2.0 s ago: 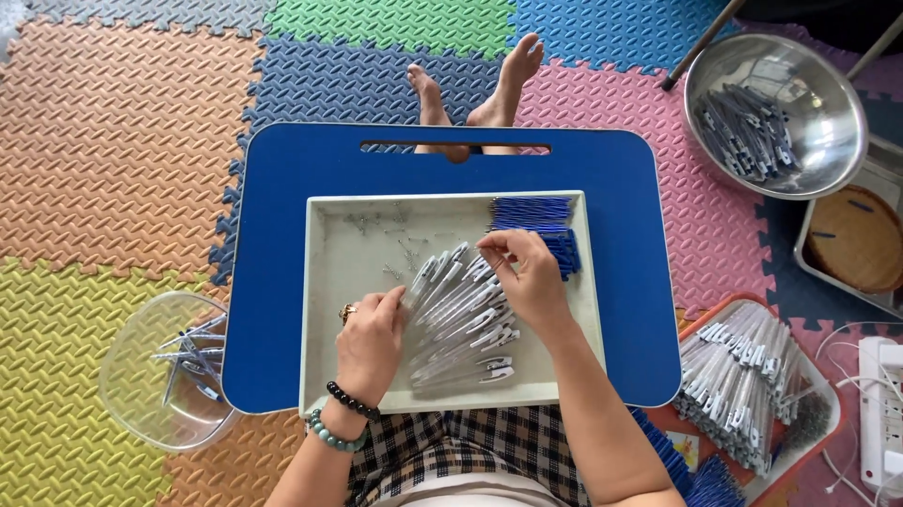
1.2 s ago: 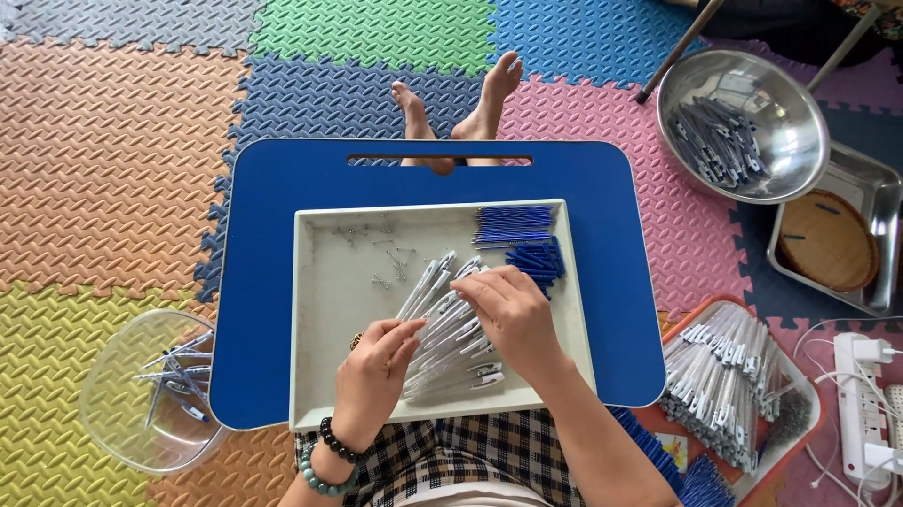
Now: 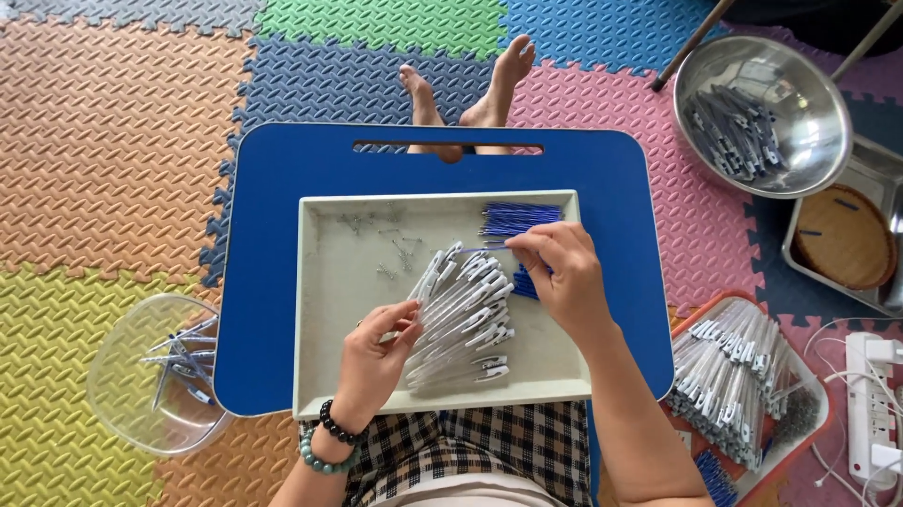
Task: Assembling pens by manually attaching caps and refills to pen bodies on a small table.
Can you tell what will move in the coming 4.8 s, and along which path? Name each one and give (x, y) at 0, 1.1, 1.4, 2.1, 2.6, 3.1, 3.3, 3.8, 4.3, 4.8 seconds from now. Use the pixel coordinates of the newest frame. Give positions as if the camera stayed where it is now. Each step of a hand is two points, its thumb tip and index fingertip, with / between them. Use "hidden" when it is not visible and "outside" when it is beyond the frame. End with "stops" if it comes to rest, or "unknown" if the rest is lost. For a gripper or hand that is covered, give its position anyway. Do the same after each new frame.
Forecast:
clear pen barrel with white clip: (426, 293) (438, 313) (444, 310) (464, 320) (466, 318) (465, 315) (465, 316) (467, 322) (468, 322) (148, 338)
blue pen push cap: hidden (532, 289) (528, 291) (503, 280) (492, 283) (485, 287) (483, 289) hidden hidden hidden
left hand: (421, 332)/(422, 303) (436, 346)/(439, 314) (442, 345)/(442, 312) (454, 355)/(460, 323) (452, 353)/(459, 322) (452, 360)/(461, 328) (452, 358)/(458, 327) (449, 363)/(459, 334) (451, 368)/(459, 339) (160, 372)/(150, 361)
right hand: (514, 253)/(509, 243) (538, 292)/(537, 287) (531, 296)/(532, 288) (510, 277)/(518, 251) (504, 278)/(504, 261) (491, 284)/(488, 282) (486, 286)/(488, 286) (492, 290)/(486, 286) (481, 285)/(493, 306) (455, 237)/(452, 233)

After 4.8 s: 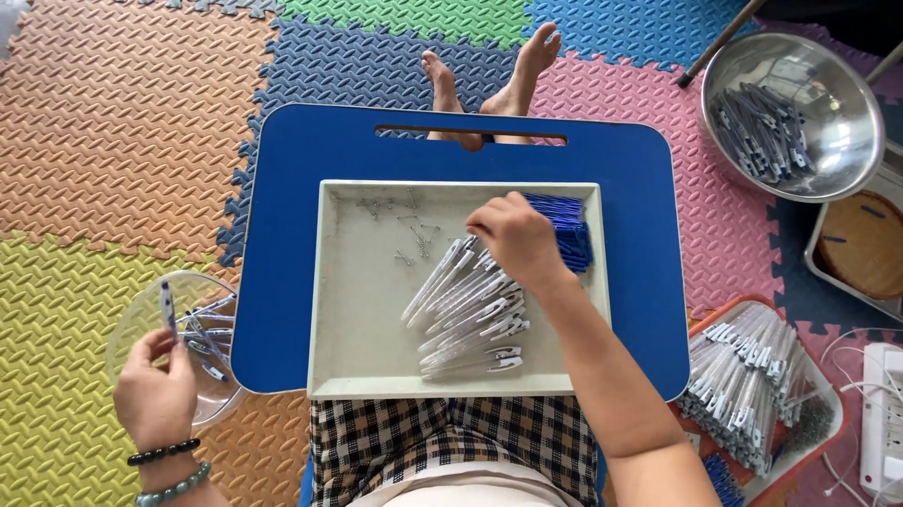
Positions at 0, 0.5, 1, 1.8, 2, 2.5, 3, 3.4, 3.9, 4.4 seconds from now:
clear pen barrel with white clip: (432, 282) (415, 253) (442, 254) (462, 287) (456, 284) (447, 280) (468, 291) (465, 295) (455, 289) (478, 300)
thin blue ink refill: hidden hidden hidden hidden hidden (530, 223) (478, 258) (469, 269) (502, 265) (510, 276)
left hand: (180, 348)/(170, 336) (411, 284)/(416, 262) (417, 260)/(422, 254) (455, 309)/(457, 291) (449, 308)/(451, 291) (444, 310)/(448, 293) (461, 332)/(466, 307) (459, 336)/(464, 309) (449, 328)/(451, 299) (454, 333)/(464, 311)
right hand: (475, 228)/(472, 224) (456, 225)/(461, 231) (503, 247)/(505, 239) (487, 274)/(487, 265) (539, 228)/(533, 221) (548, 220)/(549, 221) (488, 269)/(487, 258) (488, 275)/(485, 267) (526, 270)/(526, 261) (528, 276)/(518, 267)

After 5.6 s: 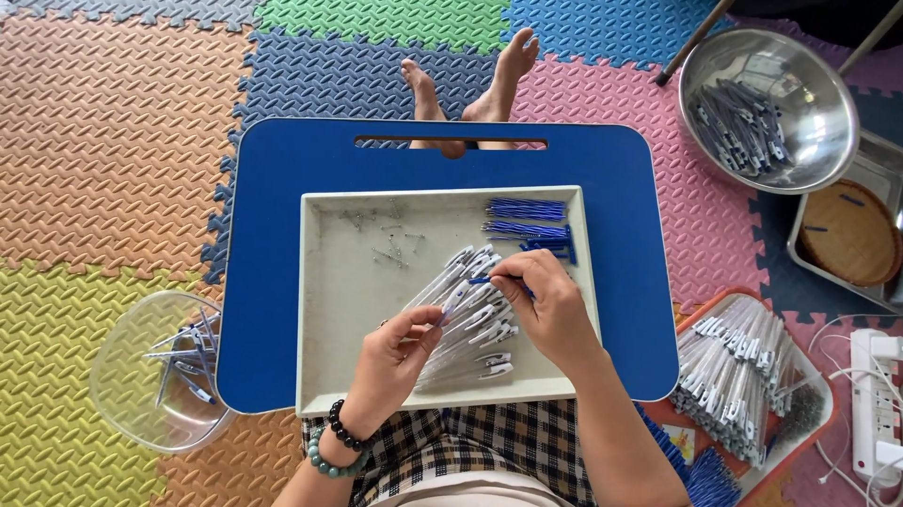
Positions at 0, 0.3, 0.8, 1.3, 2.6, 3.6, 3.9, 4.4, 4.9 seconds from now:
clear pen barrel with white clip: (450, 304) (456, 312) (463, 307) (458, 306) (166, 329) hidden hidden hidden hidden
clear pen barrel with white clip: hidden hidden hidden hidden hidden (443, 268) (448, 253) (464, 269) (444, 264)
left hand: (440, 339)/(443, 312) (443, 343)/(448, 320) (447, 350)/(454, 323) (444, 345)/(451, 319) (167, 366)/(159, 355) (436, 291)/(433, 274) (455, 282)/(452, 261) (463, 303)/(464, 281) (453, 290)/(452, 271)
right hand: (496, 283)/(494, 272) (489, 287)/(494, 259) (494, 276)/(492, 265) (479, 277)/(485, 277) (520, 220)/(522, 212) (516, 239)/(518, 239) (504, 224)/(498, 203) (477, 239)/(478, 226) (518, 229)/(516, 225)

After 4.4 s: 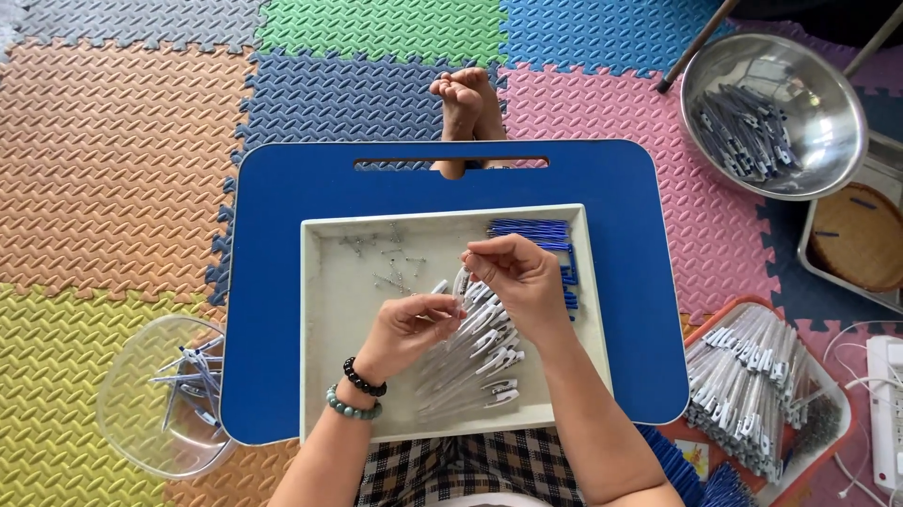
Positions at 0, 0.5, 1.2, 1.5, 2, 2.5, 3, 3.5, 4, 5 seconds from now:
clear pen barrel with white clip: (459, 289) (438, 285) (441, 274) (447, 278) (463, 293) (449, 290) (457, 286) (468, 294) (464, 294) (441, 299)
thin blue ink refill: hidden (501, 252) (506, 257) (497, 244) (520, 249) hidden hidden hidden hidden hidden
blue pen push cap: hidden hidden hidden hidden hidden (541, 263) (517, 256) (508, 268) (493, 265) (464, 269)
left hand: (459, 324)/(459, 302) (448, 311)/(447, 292) (441, 302)/(439, 283) (446, 306)/(442, 287) (452, 315)/(456, 298) (445, 312)/(448, 294) (456, 311)/(457, 293) (459, 318)/(461, 300) (454, 327)/(457, 307) (427, 342)/(432, 317)
right hand: (469, 261)/(470, 248) (513, 246)/(511, 243) (515, 261)/(515, 258) (507, 244)/(500, 241) (527, 244)/(513, 249) (551, 251)/(548, 248) (533, 262)/(528, 256) (527, 259)/(516, 254) (508, 256)/(506, 247) (494, 273)/(482, 258)

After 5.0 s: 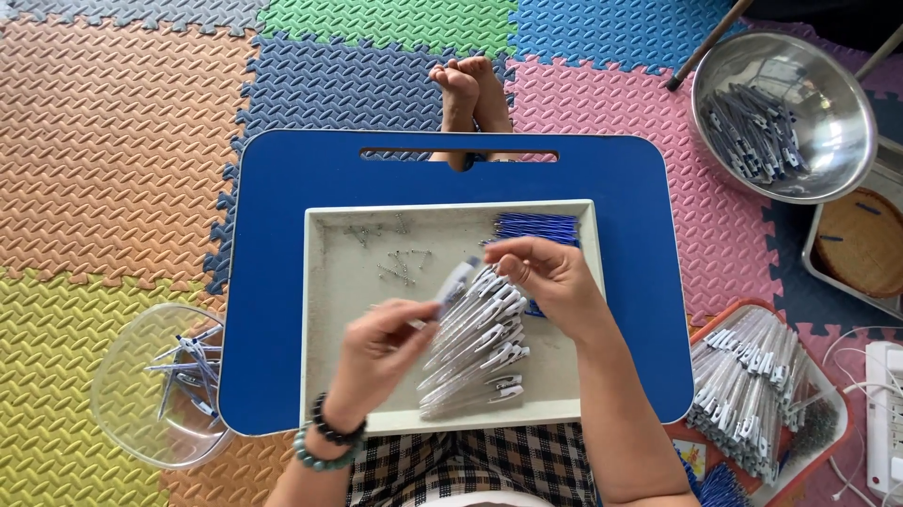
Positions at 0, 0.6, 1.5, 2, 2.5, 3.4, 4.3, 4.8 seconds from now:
clear pen barrel with white clip: hidden (422, 323) (413, 255) (426, 250) (427, 263) (449, 284) (434, 285) (434, 289)
thin blue ink refill: hidden hidden hidden hidden hidden hidden (511, 249) (485, 267)
small metal spring: hidden (411, 250) (465, 252) (448, 276) (454, 275) (470, 261) hidden hidden
left hand: (434, 335)/(440, 310) (159, 362)/(122, 348) (406, 293)/(416, 273) (437, 274)/(443, 275) (446, 285)/(447, 279) (441, 298)/(455, 286) (434, 303)/(441, 285) (432, 307)/(438, 290)
right hand: (504, 267)/(491, 252) (433, 254)/(414, 252) (473, 251)/(473, 239) (457, 282)/(458, 270) (461, 268)/(463, 263) (472, 268)/(476, 259) (531, 252)/(534, 250) (511, 269)/(504, 267)

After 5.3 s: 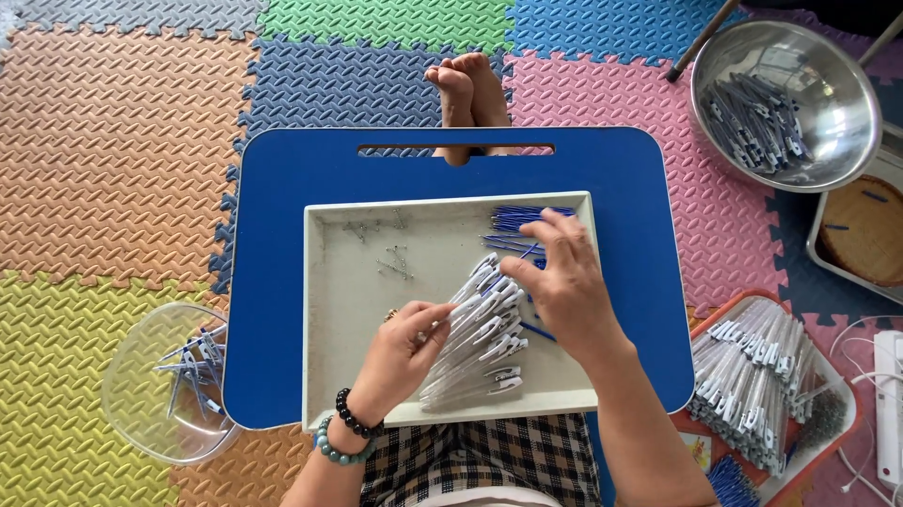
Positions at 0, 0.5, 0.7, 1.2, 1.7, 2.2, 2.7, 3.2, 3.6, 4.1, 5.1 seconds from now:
clear pen barrel with white clip: (459, 306) (438, 306) (444, 311) (464, 319) (475, 325) (472, 321) (468, 323) (176, 348) hidden hidden hidden
blue pen push cap: (538, 331) (537, 330) (539, 310) (500, 302) (498, 302) (490, 297) hidden hidden hidden hidden hidden
left hand: (449, 327)/(459, 311) (441, 318)/(443, 282) (445, 327)/(450, 288) (452, 342)/(469, 311) (464, 356)/(478, 322) (461, 353)/(473, 318) (459, 354)/(471, 320) (172, 371)/(173, 358) (414, 308)/(420, 294) (441, 316)/(441, 297) (447, 331)/(457, 306)
right hand: (511, 265)/(507, 266) (551, 340)/(554, 332) (547, 327)/(547, 313) (519, 309)/(509, 293) (506, 301)/(509, 288) (496, 298)/(489, 293) (490, 302)/(484, 291) (434, 296)/(437, 299) (479, 254)/(480, 243) (525, 257)/(524, 248) (483, 291)/(479, 278)

